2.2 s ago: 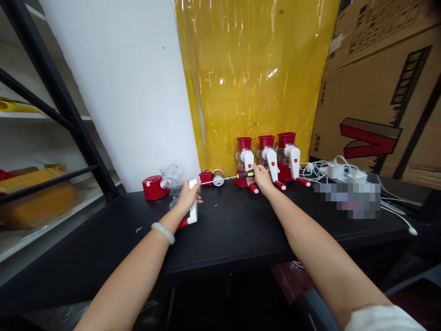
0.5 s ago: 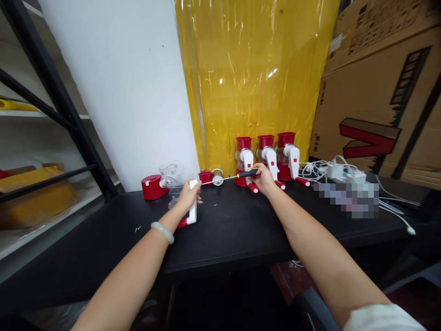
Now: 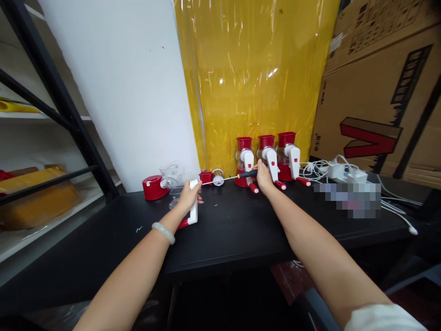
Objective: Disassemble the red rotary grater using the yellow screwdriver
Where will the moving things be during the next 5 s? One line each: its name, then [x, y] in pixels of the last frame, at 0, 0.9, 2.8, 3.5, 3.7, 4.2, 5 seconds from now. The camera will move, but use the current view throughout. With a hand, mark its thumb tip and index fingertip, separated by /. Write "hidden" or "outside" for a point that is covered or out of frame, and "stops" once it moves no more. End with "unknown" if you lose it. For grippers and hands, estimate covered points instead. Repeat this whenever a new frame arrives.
left hand: [201, 181]/[197, 183] [203, 182]/[199, 183] [202, 182]/[197, 182] [200, 178]/[200, 182] [200, 179]/[201, 182] [199, 178]/[200, 182] [207, 192]/[208, 189]

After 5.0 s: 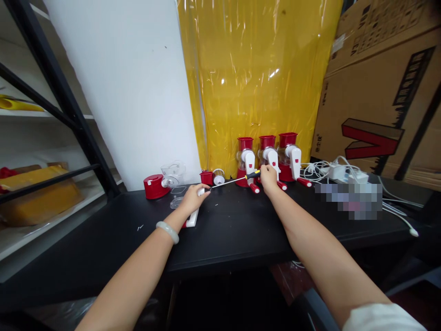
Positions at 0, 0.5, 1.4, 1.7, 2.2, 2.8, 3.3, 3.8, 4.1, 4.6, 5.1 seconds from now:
yellow and black screwdriver: [240, 178] [241, 179] [240, 178] [237, 179] [232, 181] [226, 195] [218, 193] hidden hidden hidden hidden
white crank handle with red grip: [195, 211] [195, 212] [195, 214] [195, 212] [198, 205] [199, 205] [203, 200] [210, 194] [212, 193] [211, 191] [209, 190]
left hand: [208, 192]/[209, 189] [211, 193]/[210, 193] [216, 201]/[217, 201] [214, 194]/[215, 193] [208, 181]/[206, 177] [204, 179]/[207, 182] [209, 182]/[209, 177] [218, 189]/[216, 179] [220, 191]/[218, 181] [218, 187]/[215, 177] [218, 186]/[214, 176]
right hand: [262, 166]/[261, 170] [261, 166]/[261, 170] [251, 165]/[251, 169] [247, 168]/[245, 171] [236, 173]/[235, 175] [232, 203]/[232, 196] [219, 190]/[220, 196] [215, 189]/[220, 195] [213, 192]/[215, 193] [213, 186]/[216, 189] [214, 183]/[219, 190]

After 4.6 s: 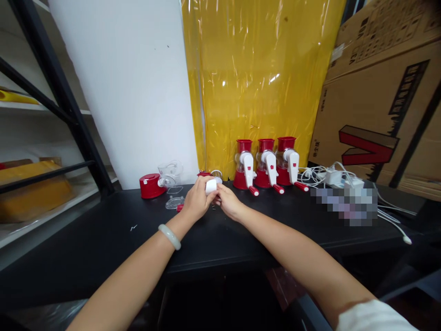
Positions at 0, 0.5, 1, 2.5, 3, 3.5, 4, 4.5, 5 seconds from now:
white crank handle with red grip: [207, 193] [206, 191] [201, 203] [203, 213] [210, 203] [213, 196] [214, 195] [214, 192] [213, 191]
left hand: [216, 189]/[213, 179] [216, 188]/[212, 178] [207, 179]/[206, 179] [213, 181]/[212, 187] [220, 188]/[216, 188] [221, 197]/[216, 190] [221, 197]/[215, 190] [221, 193]/[216, 185] [220, 191]/[215, 183]
right hand: [210, 187]/[213, 191] [211, 184]/[216, 191] [215, 192]/[214, 192] [208, 195]/[211, 196] [220, 181]/[224, 185] [218, 186]/[219, 193] [216, 188]/[222, 191] [217, 183]/[225, 188] [220, 182]/[228, 187]

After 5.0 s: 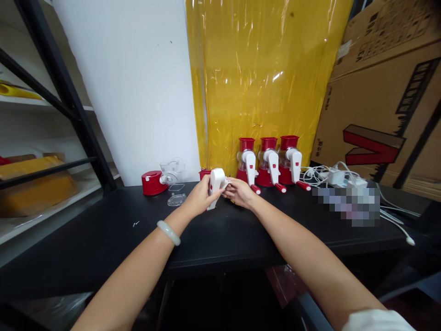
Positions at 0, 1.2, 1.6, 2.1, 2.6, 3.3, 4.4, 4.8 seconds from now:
left hand: [222, 189]/[217, 180] [223, 205]/[221, 188] [224, 203]/[222, 184] [224, 202]/[221, 182] stops
right hand: [222, 179]/[230, 185] [216, 186]/[223, 186] [214, 195]/[218, 186] [214, 192]/[216, 186] [216, 190]/[218, 185] [217, 187]/[219, 184] stops

